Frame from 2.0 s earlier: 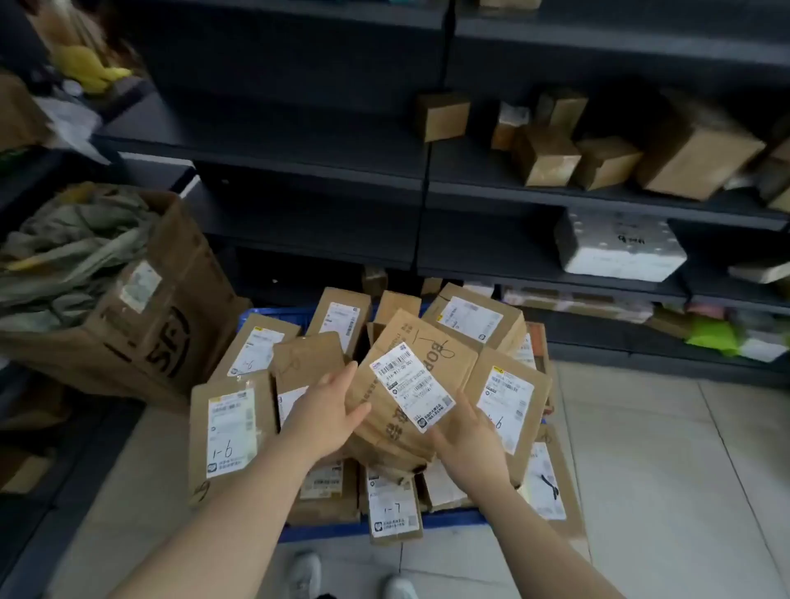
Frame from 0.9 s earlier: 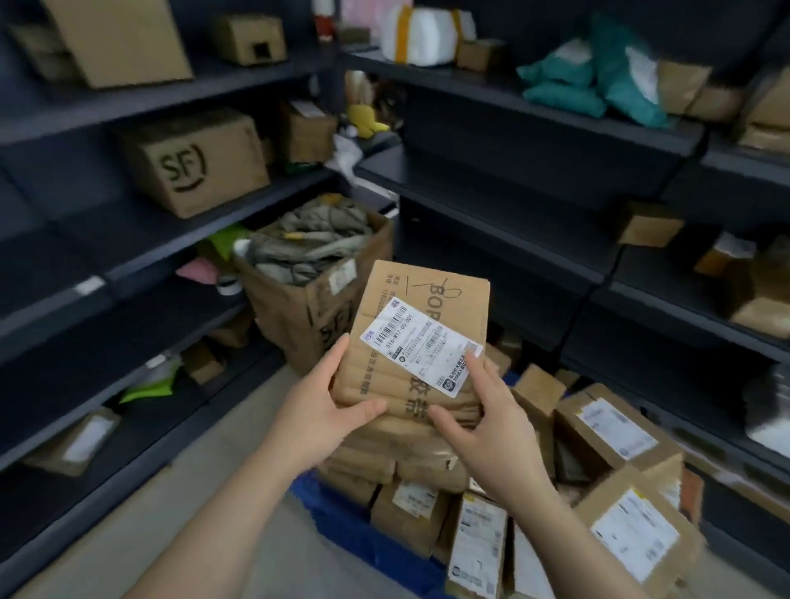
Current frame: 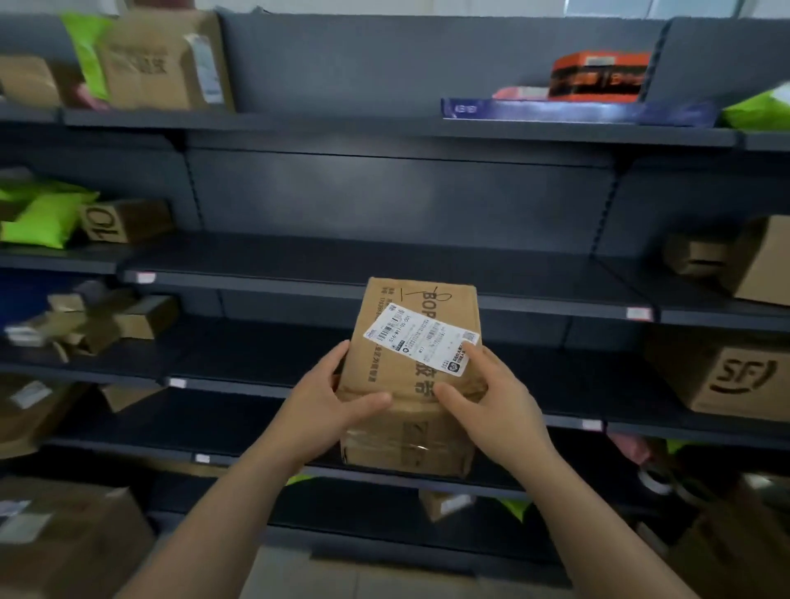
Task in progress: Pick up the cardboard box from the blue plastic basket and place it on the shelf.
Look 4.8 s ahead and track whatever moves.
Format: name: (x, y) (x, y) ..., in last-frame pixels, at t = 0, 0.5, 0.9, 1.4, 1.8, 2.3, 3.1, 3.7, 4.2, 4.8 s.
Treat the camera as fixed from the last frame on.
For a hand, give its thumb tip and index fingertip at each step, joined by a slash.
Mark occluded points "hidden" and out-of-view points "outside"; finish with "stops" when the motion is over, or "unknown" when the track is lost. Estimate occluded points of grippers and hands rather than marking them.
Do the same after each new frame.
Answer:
large cardboard box with BOPP print: (413, 371) (281, 256) (232, 232) (222, 231) stops
left hand: (396, 398)/(374, 343) (257, 248)/(234, 228) (207, 208)/(186, 200) (189, 204)/(188, 202) (193, 204)/(191, 203) (226, 210)/(227, 196) (464, 369)/(484, 338) outside outside outside
right hand: (435, 379)/(457, 330) (292, 233)/(305, 214) (239, 207)/(252, 197) (220, 202)/(237, 200) (219, 200)/(237, 199) (255, 214)/(276, 201) (487, 393)/(532, 379) outside outside outside

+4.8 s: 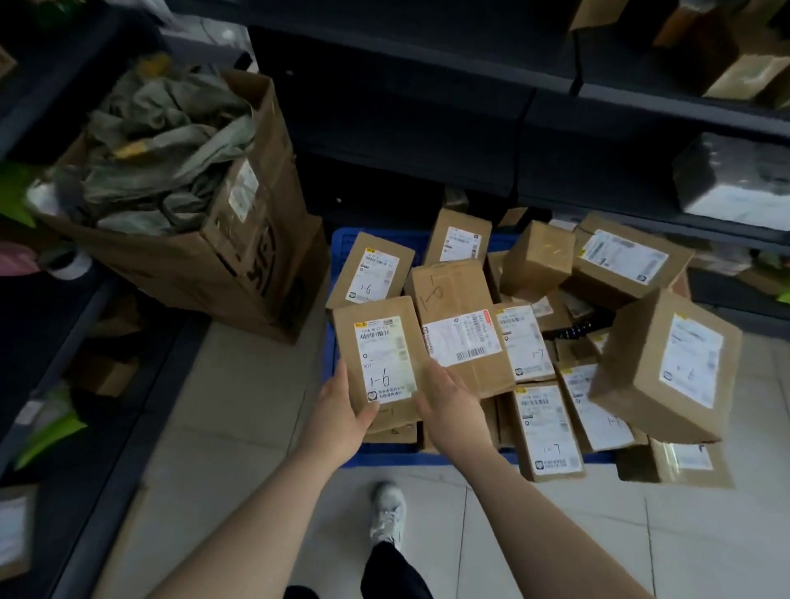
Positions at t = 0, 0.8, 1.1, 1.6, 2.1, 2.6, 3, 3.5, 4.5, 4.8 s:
cardboard box with yellow-white label marked 1-6: (383, 358) (312, 342) outside hidden hidden hidden hidden hidden hidden hidden
left hand: (377, 399)/(344, 350) (304, 407)/(232, 343) outside unknown
right hand: (418, 392)/(421, 364) (344, 395)/(343, 339) (14, 488)/outside unknown

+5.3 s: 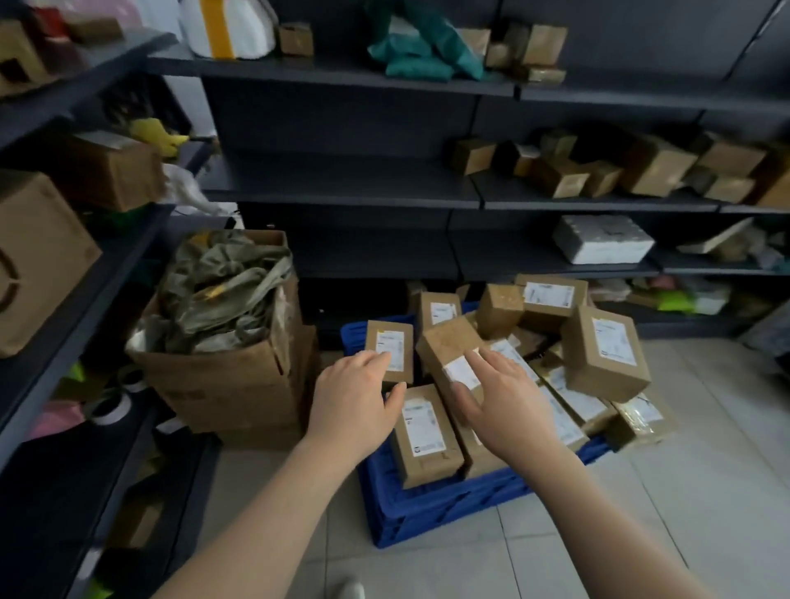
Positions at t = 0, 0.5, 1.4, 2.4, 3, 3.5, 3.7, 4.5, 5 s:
long cardboard box with red-cornered label: (453, 358) (453, 358) (464, 355) outside hidden hidden hidden hidden hidden
left hand: (404, 377)/(390, 342) (466, 360)/(455, 346) (484, 384)/(443, 353) outside unknown
right hand: (455, 378)/(467, 341) (500, 354)/(507, 332) (490, 371)/(488, 342) (18, 592)/outside unknown

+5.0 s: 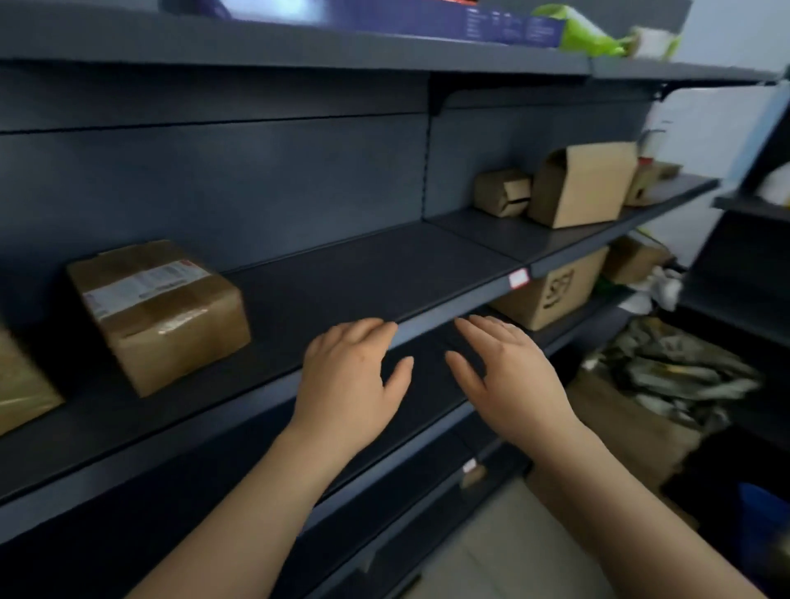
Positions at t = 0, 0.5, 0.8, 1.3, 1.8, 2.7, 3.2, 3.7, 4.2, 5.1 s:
left hand: (407, 353)/(393, 319) outside outside outside outside outside outside/(764, 552) outside outside outside
right hand: (449, 354)/(458, 318) outside outside outside outside outside outside outside outside outside

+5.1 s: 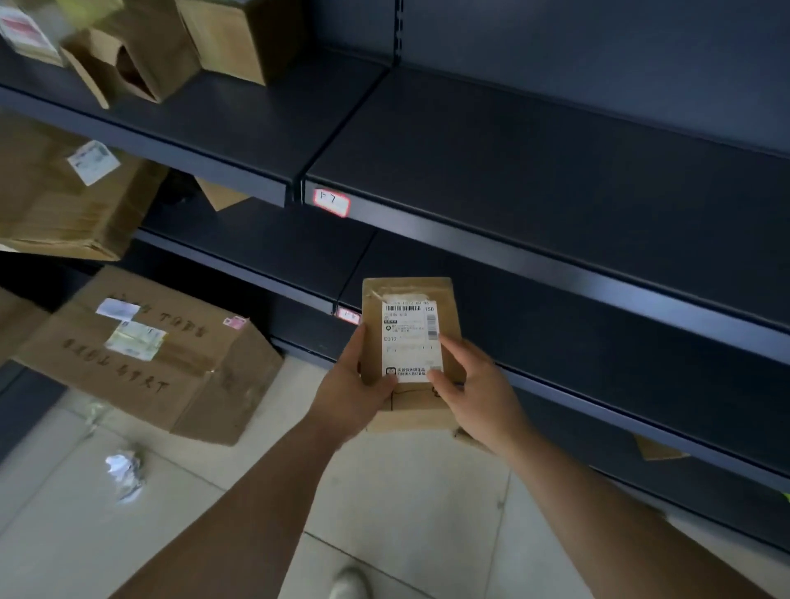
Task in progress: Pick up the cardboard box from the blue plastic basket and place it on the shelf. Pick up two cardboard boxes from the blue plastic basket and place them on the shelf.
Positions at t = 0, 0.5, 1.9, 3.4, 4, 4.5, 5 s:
taped cardboard box with white label: (411, 350) (420, 291) (440, 282) stops
left hand: (394, 372)/(360, 319) (404, 310)/(395, 278) (561, 407)/(567, 361) unknown
right hand: (431, 366)/(438, 327) (433, 302)/(440, 283) (649, 447)/(673, 407) unknown

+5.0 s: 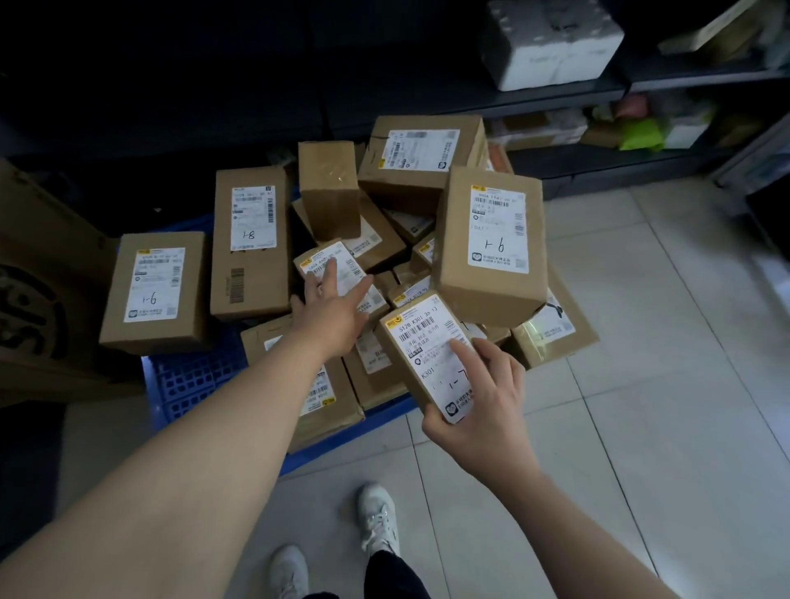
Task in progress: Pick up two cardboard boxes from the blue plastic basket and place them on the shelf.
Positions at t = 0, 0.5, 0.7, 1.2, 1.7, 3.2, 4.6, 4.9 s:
small narrow cardboard box marked 1-7: (341, 279) (312, 311) (307, 330) outside hidden hidden hidden hidden
small cardboard box marked 1-7: (431, 354) (412, 352) (404, 352) (162, 364) hidden hidden hidden hidden
left hand: (364, 311)/(368, 273) (345, 346)/(342, 309) (329, 362)/(308, 312) (44, 525)/outside unknown
right hand: (427, 407)/(452, 341) (404, 407)/(429, 340) (394, 405)/(420, 337) (148, 457)/(153, 335) unknown

